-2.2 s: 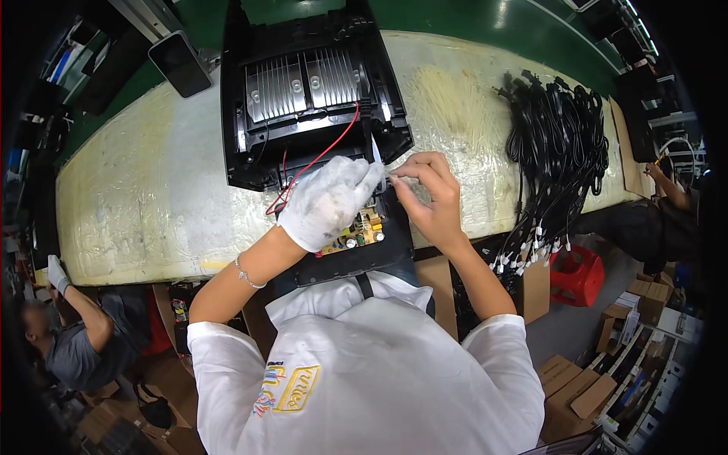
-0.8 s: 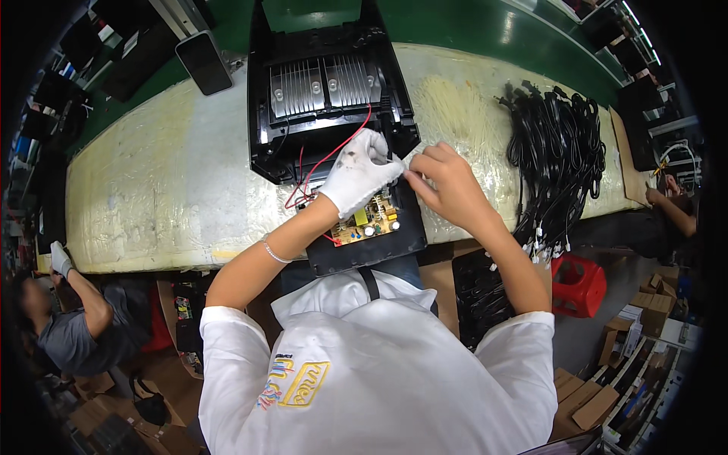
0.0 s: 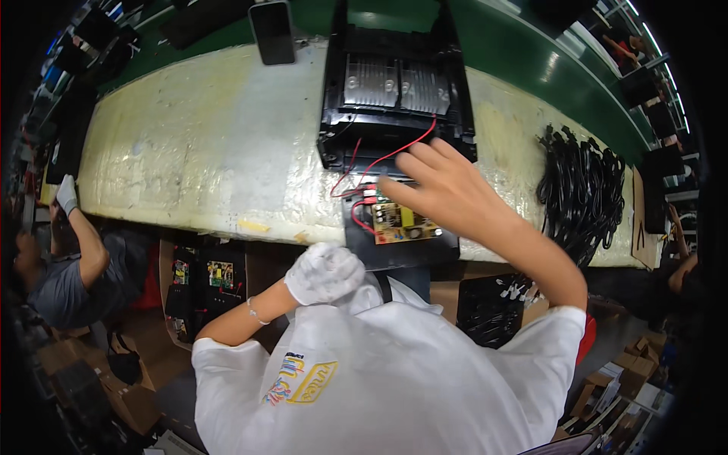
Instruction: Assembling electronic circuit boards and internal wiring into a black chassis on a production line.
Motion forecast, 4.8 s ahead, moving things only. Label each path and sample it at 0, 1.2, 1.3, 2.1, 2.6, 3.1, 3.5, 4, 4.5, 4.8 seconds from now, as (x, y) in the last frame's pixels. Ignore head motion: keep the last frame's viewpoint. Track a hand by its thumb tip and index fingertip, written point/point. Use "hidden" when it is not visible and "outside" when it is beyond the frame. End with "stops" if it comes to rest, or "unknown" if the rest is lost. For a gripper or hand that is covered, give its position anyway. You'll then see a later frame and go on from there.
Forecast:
black chassis with heat sinks: (396, 93) (396, 93) (396, 93) (396, 93) (396, 93) (396, 93) (396, 93) (396, 93) (396, 93) (382, 83)
black cover with circuit board: (402, 225) (420, 239) (415, 230) (427, 231) (423, 233) (429, 240) (427, 241) (423, 237) (422, 157) (380, 70)
left hand: (351, 282)/(358, 273) (382, 249)/(367, 212) (382, 238)/(367, 208) (380, 217)/(379, 197) (381, 210)/(378, 191) (378, 218)/(376, 203) (377, 217)/(379, 201) (379, 220)/(378, 194) (348, 135)/(334, 102) (346, 101)/(323, 31)
right hand: (409, 189)/(391, 181) (381, 204)/(389, 177) (391, 192)/(385, 173) (395, 171)/(383, 161) (419, 198)/(405, 183) (408, 189)/(401, 176) (404, 195)/(399, 186) (404, 174)/(400, 140) (498, 139)/(528, 129) (452, 45)/(467, 36)

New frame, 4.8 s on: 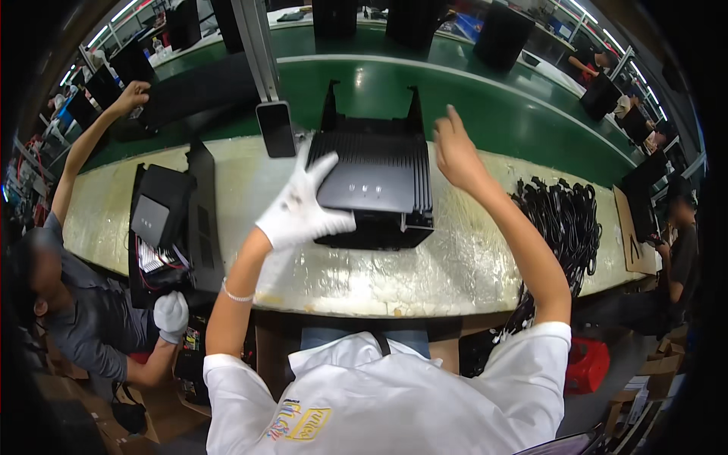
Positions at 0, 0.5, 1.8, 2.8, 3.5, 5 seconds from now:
black chassis with heat sinks: (373, 188) (395, 136) (493, 165) stops
black cover with circuit board: (371, 173) (392, 109) (452, 85) (452, 85) (452, 85) hidden
black chassis with heat sinks: (180, 233) (180, 233) (235, 307) (385, 207) stops
black cover with circuit board: (159, 207) (159, 207) (222, 247) (397, 146) (387, 300) (384, 301)
left hand: (347, 210)/(324, 148) (380, 124)/(367, 87) (185, 253)/(190, 246) (353, 140)/(340, 135) (330, 315)/(335, 289) (409, 113)/(426, 120)
right hand: (425, 142)/(438, 129) (433, 162)/(433, 145) (301, 320)/(289, 275) (440, 169)/(435, 155) (434, 299)/(426, 279) (421, 291)/(412, 291)

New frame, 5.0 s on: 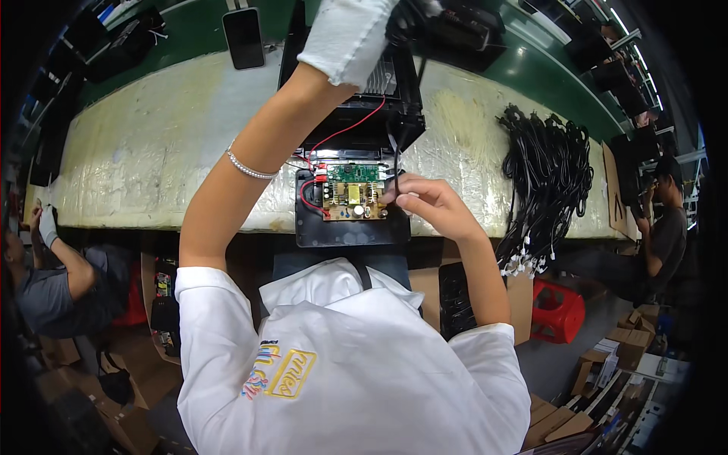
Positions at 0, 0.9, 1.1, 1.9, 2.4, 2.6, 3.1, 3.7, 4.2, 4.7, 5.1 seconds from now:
bundled black power cord: (412, 28) (430, 85) (399, 42) (395, 115) (395, 115) (395, 115) (395, 115) (395, 115) hidden hidden hidden
white zip tie: hidden hidden hidden hidden (424, 166) (399, 168) (408, 165) (399, 166) (378, 154) (406, 165) (401, 166)
left hand: outside (429, 36)/(469, 48) outside (382, 186)/(368, 178) (360, 161)/(371, 159) (380, 163)/(384, 164) (377, 158)/(371, 156) (376, 159)/(369, 158) (368, 159)/(366, 156) (376, 172)/(404, 159) (382, 175)/(394, 160)
right hand: (400, 194)/(389, 195) (389, 190)/(389, 185) (384, 188)/(386, 183) (439, 168)/(441, 163) (438, 172)/(435, 163) (414, 172)/(412, 165) (422, 172)/(424, 164) (413, 170)/(414, 161) (393, 173)/(391, 162) (408, 174)/(414, 165) (408, 172)/(413, 166)

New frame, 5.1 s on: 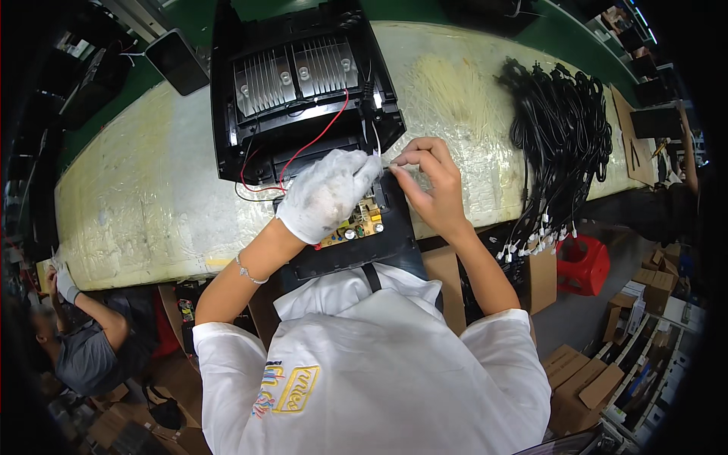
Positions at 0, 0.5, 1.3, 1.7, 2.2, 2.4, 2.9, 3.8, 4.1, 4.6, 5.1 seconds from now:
black cover with circuit board: (350, 227) (350, 227) (350, 227) (350, 227) (360, 225) (363, 241) (358, 235) (346, 220) (348, 224) (337, 225) (328, 221)
white zip tie: (387, 167) (394, 165) (399, 163) (402, 162) hidden hidden hidden hidden hidden hidden hidden
left hand: (365, 185)/(376, 165) (366, 182)/(391, 160) (388, 160)/(369, 150) (395, 174)/(366, 143) (330, 281)/(336, 265) (348, 299)/(355, 287) (337, 236)/(310, 208) (321, 208)/(302, 186) (325, 214)/(309, 191) (324, 218)/(305, 196) (320, 220)/(308, 198)
right hand: (398, 169)/(401, 162) (397, 168)/(400, 161) (409, 166)/(411, 161) (412, 173)/(422, 166) (334, 172)/(286, 182) (299, 180)/(282, 183) (320, 196)/(326, 173) (335, 187)/(316, 182) (342, 189)/(321, 186) (344, 199)/(325, 193) (331, 190)/(312, 180)

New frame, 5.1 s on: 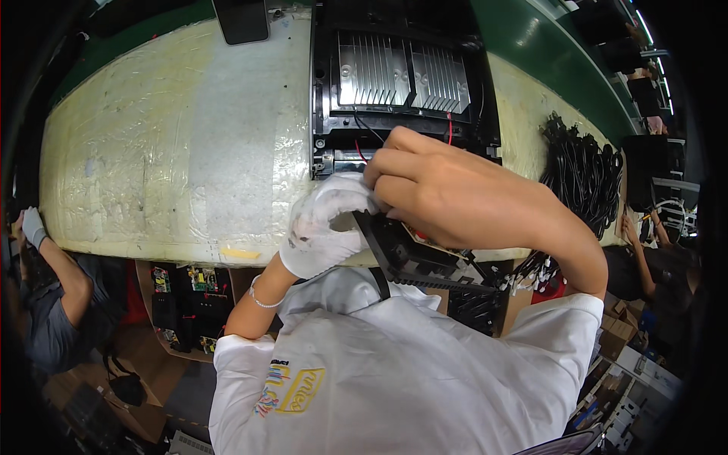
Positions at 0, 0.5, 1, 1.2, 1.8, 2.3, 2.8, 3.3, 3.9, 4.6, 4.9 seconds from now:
black chassis with heat sinks: (404, 85) (404, 85) (404, 85) (404, 85) (432, 59) outside hidden hidden hidden hidden hidden
black cover with circuit board: (423, 253) (421, 251) (467, 263) (644, 349) hidden outside hidden hidden hidden hidden hidden
left hand: (372, 232)/(371, 207) (368, 235)/(368, 215) (391, 242)/(360, 211) (353, 50)/(296, 19) (402, 58)/outside outside (395, 126)/(386, 90) (392, 128)/(387, 94) (396, 130)/(391, 99) (396, 125)/(393, 95) (390, 124)/(386, 95)
right hand: (412, 211)/(397, 197) (411, 204)/(404, 183) (494, 271)/(541, 263) (520, 50)/(538, 55) (459, 136)/(470, 119) (490, 36)/(498, 47) (439, 346)/(433, 350) (472, 317)/(467, 319) (469, 329)/(464, 329) outside outside

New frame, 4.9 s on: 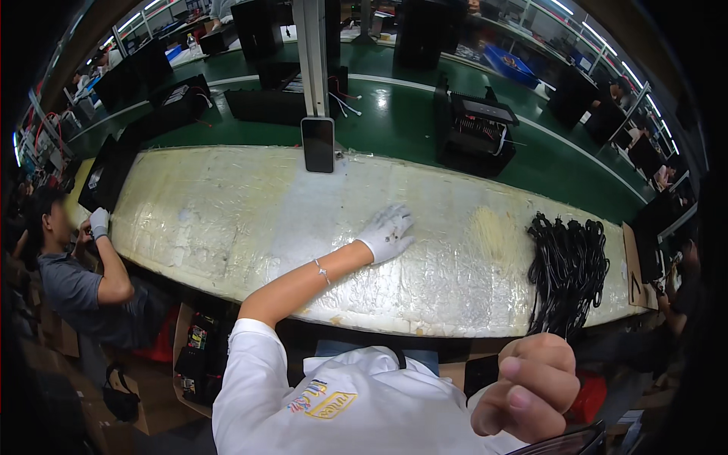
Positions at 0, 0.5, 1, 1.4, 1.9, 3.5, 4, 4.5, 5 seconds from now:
black chassis with heat sinks: (108, 176) (108, 176) (108, 176) (108, 176) (108, 176) (312, 296) (392, 278) (417, 208) (423, 206)
black cover with circuit board: hidden hidden hidden (110, 172) (110, 172) (283, 329) (394, 294) (426, 179) (426, 315)
left hand: (411, 239)/(409, 219) (412, 237)/(411, 217) (410, 241)/(411, 221) (411, 240)/(412, 220) (338, 238)/(337, 206) (221, 308)/(215, 274) (332, 300)/(331, 267) (383, 171)/(384, 168) (361, 334)/(368, 326)
right hand: (483, 407)/(515, 403) (582, 402)/(622, 387) outside outside outside (476, 316)/(447, 291) (433, 350)/(448, 320) (459, 204)/(472, 183) (469, 331)/(465, 313)

